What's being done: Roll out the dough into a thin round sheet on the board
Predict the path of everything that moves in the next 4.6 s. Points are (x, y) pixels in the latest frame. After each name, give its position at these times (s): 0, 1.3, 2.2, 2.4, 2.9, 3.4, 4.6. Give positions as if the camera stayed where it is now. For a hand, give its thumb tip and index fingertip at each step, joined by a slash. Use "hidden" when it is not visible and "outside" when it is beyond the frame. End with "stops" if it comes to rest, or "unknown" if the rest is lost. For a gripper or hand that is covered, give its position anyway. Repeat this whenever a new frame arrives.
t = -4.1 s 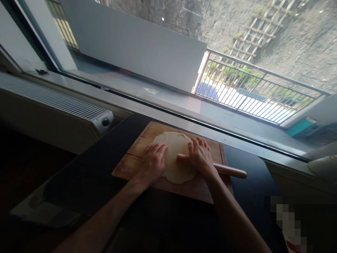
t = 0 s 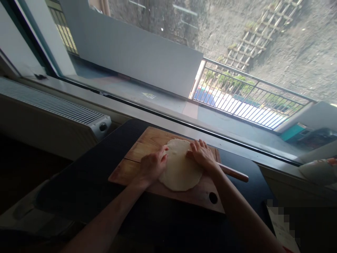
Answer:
round sheet of dough: (180, 166) (178, 166) (179, 167) (184, 170) (172, 164) (173, 164) (169, 163)
wooden rolling pin: (217, 167) (215, 165) (218, 169) (219, 168) (206, 163) (206, 160) (202, 170)
left hand: (167, 155)/(168, 149) (165, 153)/(166, 149) (176, 157)/(172, 155) (180, 153)/(181, 153) (160, 149)/(158, 147) (159, 148)/(159, 145) (157, 147)/(158, 140)
right hand: (192, 145)/(195, 141) (192, 149)/(192, 144) (197, 154)/(197, 150) (207, 145)/(203, 145) (186, 144)/(186, 139) (183, 139)/(185, 134) (175, 158)/(178, 148)

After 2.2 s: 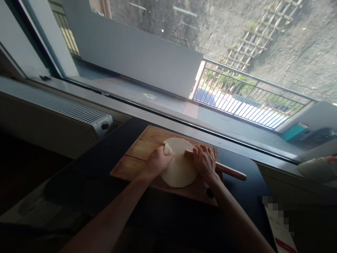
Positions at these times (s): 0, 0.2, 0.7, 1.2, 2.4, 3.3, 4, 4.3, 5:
round sheet of dough: (179, 164) (183, 167) (171, 160) (172, 161) (168, 159) (184, 158) (174, 155) stops
wooden rolling pin: (215, 165) (217, 164) (204, 160) (204, 157) (200, 166) (222, 163) (203, 164) (203, 155) (203, 165)
left hand: (175, 154)/(172, 152) (179, 150)/(180, 150) (160, 146)/(158, 145) (158, 145)/(159, 142) (157, 144)/(158, 138) (175, 146)/(174, 145) (159, 154)/(158, 146) (157, 154)/(156, 140) (156, 154)/(156, 140)
right hand: (196, 151)/(196, 147) (205, 142)/(201, 142) (184, 141)/(185, 137) (182, 136)/(184, 132) (174, 155)/(177, 146) (213, 147)/(210, 155) (178, 157)/(183, 148) (180, 139)/(183, 136) (180, 162)/(184, 150)

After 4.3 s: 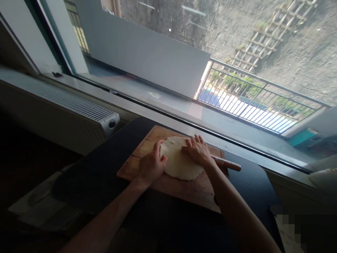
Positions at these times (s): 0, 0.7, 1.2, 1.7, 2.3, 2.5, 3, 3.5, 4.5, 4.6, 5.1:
round sheet of dough: (181, 158) (180, 156) (180, 159) (181, 159) (181, 158) (180, 156) (190, 160) (180, 162) (178, 159) stops
wooden rolling pin: (211, 159) (211, 170) (212, 164) (212, 159) (212, 159) (209, 170) (216, 160) (220, 171) (212, 167) (213, 172) (215, 174)
left hand: (164, 156)/(163, 141) (163, 155)/(163, 141) (163, 156)/(163, 142) (163, 156)/(163, 142) (163, 156)/(163, 142) (163, 155)/(163, 142) (176, 153)/(175, 139) (170, 144)/(171, 131) (169, 154)/(164, 156) stops
right hand: (187, 141)/(190, 138) (187, 165)/(191, 153) (191, 145)/(193, 141) (195, 136)/(196, 135) (195, 137)/(197, 134) (182, 163)/(186, 149) (207, 146)/(207, 147) (212, 158)/(211, 162) (188, 159)/(188, 152) (189, 171)/(191, 157) (189, 167)/(192, 154)

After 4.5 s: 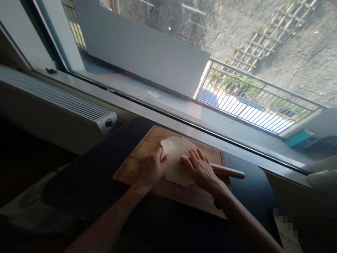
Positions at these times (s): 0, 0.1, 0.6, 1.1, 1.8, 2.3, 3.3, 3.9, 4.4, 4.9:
round sheet of dough: (177, 160) (180, 159) (180, 160) (179, 160) (182, 159) (189, 162) (185, 173) (184, 171) stops
wooden rolling pin: (212, 168) (214, 173) (215, 175) (216, 171) (214, 178) (223, 166) (218, 173) (217, 167) (214, 168) (213, 172)
left hand: (168, 154)/(163, 157) (168, 154)/(163, 157) (169, 155)/(163, 158) (169, 155)/(163, 159) (169, 155)/(163, 159) (178, 153)/(172, 150) (170, 149)/(166, 153) (169, 149)/(166, 153) (168, 150)/(167, 149) (166, 149)/(166, 145)
right hand: (187, 160)/(188, 152) (189, 172)/(191, 158) (189, 169)/(192, 154) (190, 158)/(195, 147) (182, 179)/(187, 160) (207, 148)/(208, 151) (202, 154)/(203, 149) (201, 146)/(200, 146) (198, 146)/(198, 145) (200, 155)/(201, 149)

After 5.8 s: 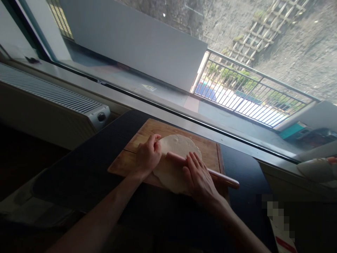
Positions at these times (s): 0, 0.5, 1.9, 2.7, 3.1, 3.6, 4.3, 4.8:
round sheet of dough: (176, 163) (177, 164) (181, 168) (182, 168) (180, 168) (179, 153) (170, 153) (169, 154)
wooden rolling pin: (203, 170) (204, 161) (231, 180) (229, 177) (227, 175) (238, 170) (209, 152) (206, 154)
left hand: (159, 142)/(161, 137) (159, 142)/(160, 137) (164, 147)/(166, 141) (164, 147)/(166, 140) (165, 146)/(165, 140) (173, 133)/(167, 132) (156, 140)/(152, 140) (156, 140)/(153, 142)
right hand: (186, 168)/(188, 154) (191, 146)/(193, 139) (210, 160)/(208, 164) unknown

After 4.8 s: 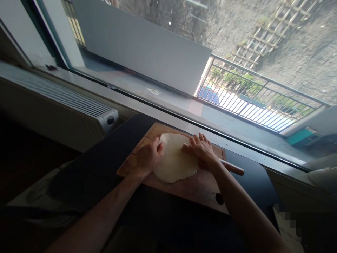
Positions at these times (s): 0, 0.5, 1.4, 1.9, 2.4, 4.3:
round sheet of dough: (175, 158) (174, 158) (176, 157) (174, 157) (176, 159) (183, 172)
wooden rolling pin: (213, 160) (212, 164) (211, 179) (210, 172) (210, 157) (244, 177)
left hand: (163, 144)/(160, 146) (163, 144)/(160, 145) (164, 144)/(161, 145) (163, 144)/(162, 145) (163, 144)/(162, 144) (188, 140)/(182, 139)
right hand: (191, 141)/(193, 138) (188, 148)/(191, 142) (181, 174)/(185, 156) (184, 161)/(186, 147) (184, 138)/(186, 132) (233, 152)/(225, 157)

